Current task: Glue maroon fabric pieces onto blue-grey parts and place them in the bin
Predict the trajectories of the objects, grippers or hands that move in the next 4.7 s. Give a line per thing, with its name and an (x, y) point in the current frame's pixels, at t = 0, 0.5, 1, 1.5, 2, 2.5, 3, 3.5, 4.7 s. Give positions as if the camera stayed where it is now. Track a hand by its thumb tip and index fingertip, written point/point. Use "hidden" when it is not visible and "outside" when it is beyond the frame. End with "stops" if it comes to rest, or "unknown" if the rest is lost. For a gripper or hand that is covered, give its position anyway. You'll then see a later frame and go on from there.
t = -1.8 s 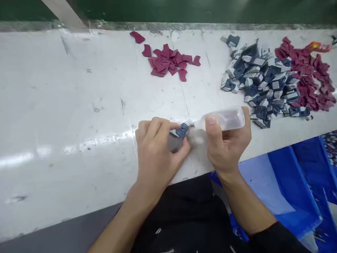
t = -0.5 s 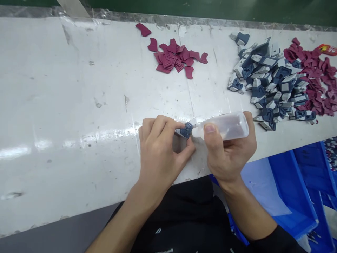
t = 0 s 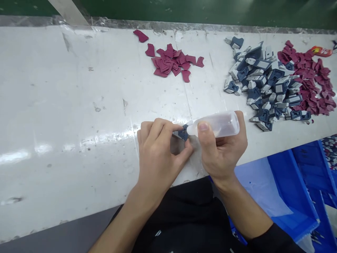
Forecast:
clear plastic glue bottle: (216, 125) (235, 91) (216, 91) stops
blue-grey plastic part: (183, 132) (181, 131) (179, 130) (168, 130) (170, 136) (183, 143) (182, 144) stops
maroon fabric piece: (186, 76) (186, 76) (186, 76) (185, 96) (185, 123) (197, 144) (199, 147) (205, 140) (184, 143)
left hand: (185, 137)/(184, 133) (181, 136)/(181, 133) (180, 136)/(178, 134) (170, 135)/(163, 134) (173, 140)/(168, 141) (186, 150)/(179, 149) (188, 149)/(178, 152) (190, 149)/(177, 154) (188, 146)/(178, 156)
right hand: (201, 121)/(212, 132) (228, 98)/(235, 81) (225, 108)/(238, 95) (182, 77)/(179, 71) (182, 119)/(181, 121) (194, 143)/(195, 135) (200, 146)/(197, 142) (202, 143)/(203, 140) (180, 140)/(192, 152)

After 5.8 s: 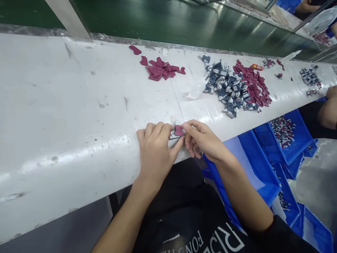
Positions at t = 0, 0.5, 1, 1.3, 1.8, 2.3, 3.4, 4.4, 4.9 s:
blue-grey plastic part: (176, 132) (196, 135) (203, 142) (204, 139) (202, 139) (207, 139) (229, 147) hidden hidden
maroon fabric piece: (179, 131) (195, 138) (203, 144) (204, 143) (203, 140) (209, 141) (231, 150) hidden hidden
blue-grey plastic part: hidden hidden hidden hidden hidden hidden hidden (234, 108) (209, 123)
left hand: (180, 134)/(176, 134) (199, 139)/(196, 137) (205, 145)/(202, 145) (206, 144)/(198, 148) (202, 141)/(199, 146) (207, 142)/(203, 145) (222, 150)/(215, 143) (199, 135)/(200, 129) (198, 134)/(199, 120)
right hand: (178, 122)/(180, 132) (198, 131)/(202, 145) (209, 137)/(210, 151) (210, 134)/(209, 148) (214, 134)/(209, 154) (215, 138)/(217, 153) (228, 152)/(227, 150) (238, 107)/(238, 106) (217, 126)/(213, 125)

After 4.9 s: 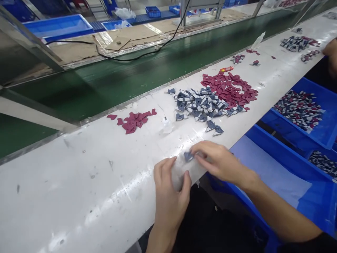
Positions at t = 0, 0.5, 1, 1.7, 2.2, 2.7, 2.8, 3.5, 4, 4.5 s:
clear plastic glue bottle: (167, 128) (167, 130) (170, 155) (166, 165) (166, 168) (168, 165) (169, 164) (163, 159) (161, 162) (164, 166)
blue-grey plastic part: (188, 156) (166, 168) (157, 178) stops
left hand: (182, 171)/(176, 158) (169, 172)/(165, 169) (164, 178)/(155, 180) stops
right hand: (197, 156)/(192, 156) (164, 133)/(166, 127) (166, 162)/(172, 154) (157, 169)/(172, 168) (156, 173)/(172, 171) (159, 169)/(175, 168) (159, 169)/(176, 167) (151, 164)/(164, 162) (148, 168)/(164, 165) (152, 173)/(169, 171)

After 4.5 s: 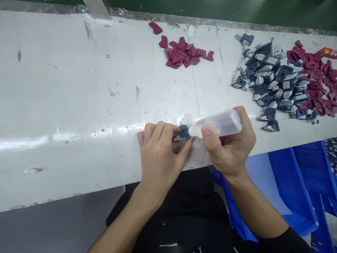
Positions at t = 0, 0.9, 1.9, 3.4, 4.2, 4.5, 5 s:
clear plastic glue bottle: (219, 124) (234, 99) hidden (231, 101) stops
maroon fabric piece: hidden hidden (177, 68) (184, 136) stops
left hand: (188, 136)/(181, 137) (178, 137)/(177, 135) (181, 136)/(175, 137) (188, 139)/(180, 148) stops
right hand: (201, 123)/(219, 133) (219, 108)/(237, 88) (181, 68)/(179, 76) (184, 130)/(190, 136) (181, 130)/(186, 136) (176, 132)/(189, 136) (180, 129)/(189, 137)

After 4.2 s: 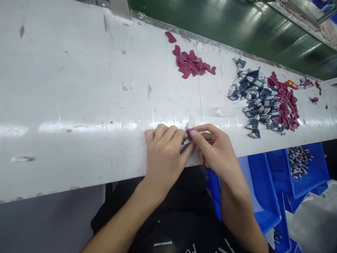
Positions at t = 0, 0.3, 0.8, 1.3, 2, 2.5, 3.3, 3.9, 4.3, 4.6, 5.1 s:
blue-grey plastic part: (188, 136) (188, 135) (188, 135) (187, 137) (191, 137) (205, 148) (214, 163) (209, 160) (209, 161) (209, 160) (218, 163)
maroon fabric piece: (190, 136) (191, 132) (190, 135) (189, 136) (194, 136) (206, 153) (214, 168) (210, 160) (210, 160) (209, 162) (220, 165)
left hand: (190, 138)/(185, 145) (190, 137)/(185, 146) (189, 138)/(186, 146) (189, 138)/(186, 146) (189, 140)/(188, 142) (207, 156)/(200, 155) (203, 165)/(211, 164) (208, 161)/(202, 166) (207, 159)/(200, 166) (207, 162)/(204, 164) (220, 170)/(217, 169)
right hand: (189, 129)/(190, 135) (185, 130)/(192, 136) (188, 128)/(193, 136) (188, 130)/(193, 136) (195, 127)/(196, 137) (210, 144)/(211, 157) (216, 155)/(218, 168) (203, 169)/(216, 170) (208, 167)/(215, 169) (202, 171)/(215, 169) (217, 166)/(220, 174)

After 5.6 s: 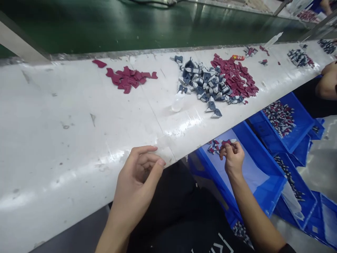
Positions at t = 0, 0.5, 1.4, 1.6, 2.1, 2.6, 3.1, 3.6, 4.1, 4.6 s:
clear plastic glue bottle: (179, 103) (179, 103) (179, 103) (179, 103) (170, 115) (174, 110) (159, 125) (162, 120) (164, 121) (164, 128)
blue-grey plastic part: (229, 143) (220, 145) hidden hidden hidden hidden hidden hidden hidden hidden
blue-grey plastic part: (211, 106) (211, 106) (171, 133) (161, 140) (148, 138) (143, 141) stops
left hand: (166, 157)/(159, 151) (149, 148)/(145, 142) (158, 152)/(153, 140) (160, 151)/(155, 140) (151, 144)/(148, 141) (144, 145)/(141, 140) stops
right hand: (222, 140)/(227, 147) (226, 131)/(229, 131) (173, 132)/(176, 133) (169, 124)/(176, 125) (163, 124)/(162, 107) (166, 107)/(169, 120) (146, 126)/(162, 131) (150, 120)/(165, 127) (151, 121)/(169, 129) (150, 131)/(167, 136)

